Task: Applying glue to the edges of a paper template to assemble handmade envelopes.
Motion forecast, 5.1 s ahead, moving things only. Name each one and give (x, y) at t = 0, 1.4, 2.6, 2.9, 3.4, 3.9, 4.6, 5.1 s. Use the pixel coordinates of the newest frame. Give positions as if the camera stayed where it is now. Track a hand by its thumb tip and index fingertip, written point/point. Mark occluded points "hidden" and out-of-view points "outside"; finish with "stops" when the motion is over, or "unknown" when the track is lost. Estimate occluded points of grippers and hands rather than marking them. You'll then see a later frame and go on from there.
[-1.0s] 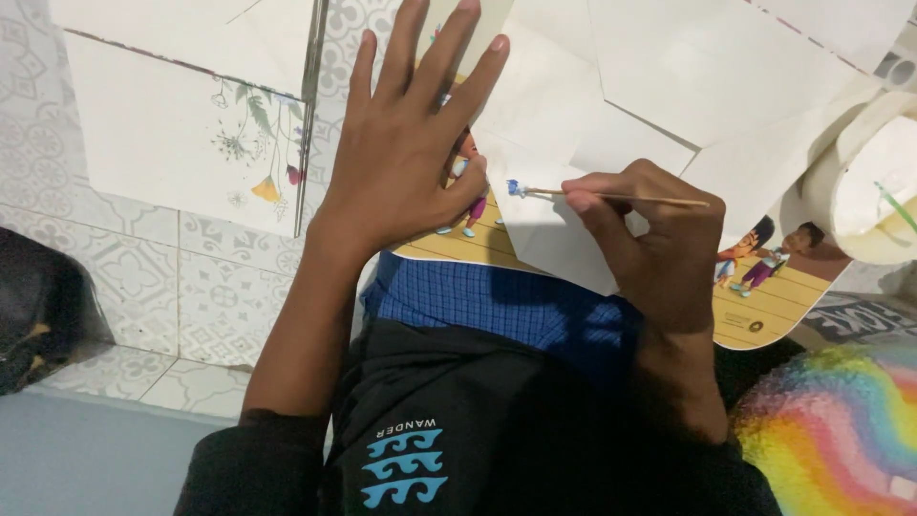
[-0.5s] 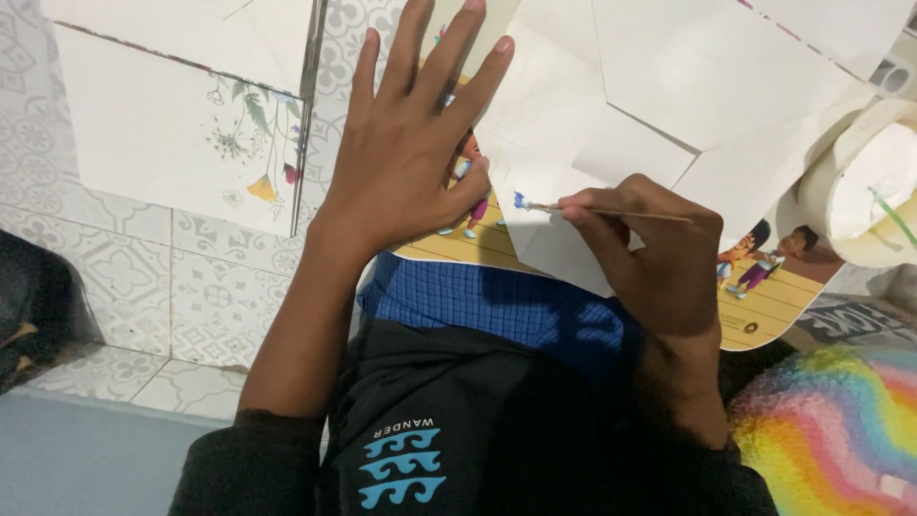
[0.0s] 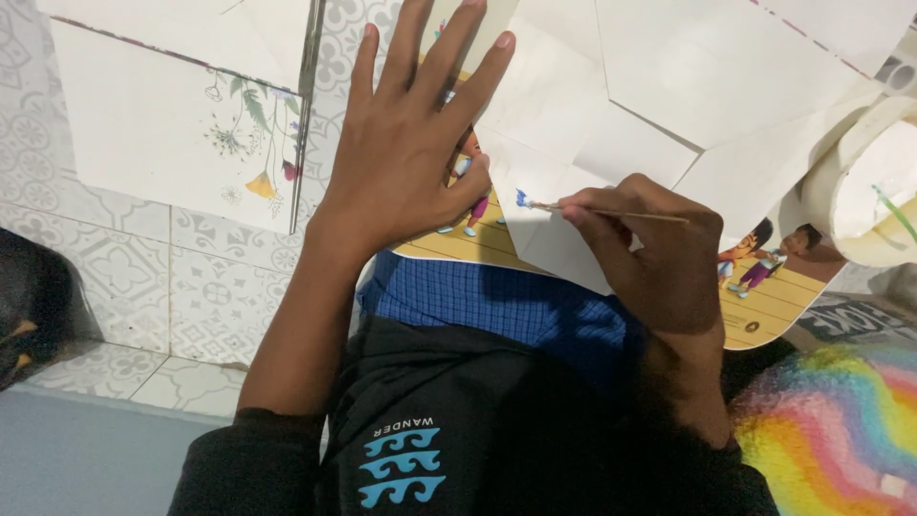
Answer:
thin wooden glue brush with blue tip: (602, 211) (595, 236) (597, 239) (591, 204) (604, 220) (599, 224) (600, 217) (602, 202)
right hand: (564, 211)/(568, 199) (557, 234)/(560, 226) (564, 231)/(568, 226) (554, 201)/(561, 198) (564, 213)/(567, 204) (560, 217)/(565, 207) (563, 206)/(568, 203) (562, 193)/(569, 190)

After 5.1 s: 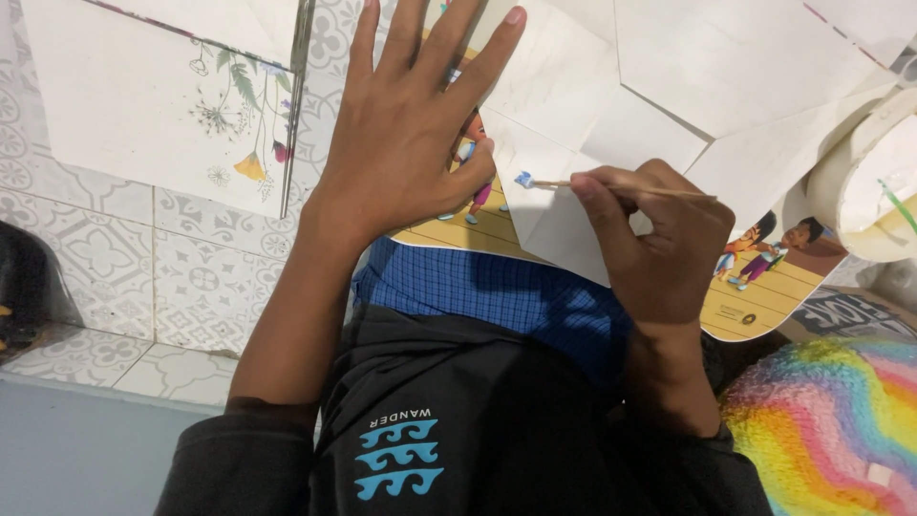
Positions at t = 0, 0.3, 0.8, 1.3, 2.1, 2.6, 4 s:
thin wooden glue brush with blue tip: (616, 188) (610, 222) (618, 174) (604, 200) (600, 216) (610, 239) (591, 176)
right hand: (575, 177)/(581, 175) (576, 213)/(582, 206) (577, 156)/(578, 157) (568, 188)/(576, 187) (563, 208)/(571, 195) (572, 227)/(581, 223) (551, 161)/(553, 159)

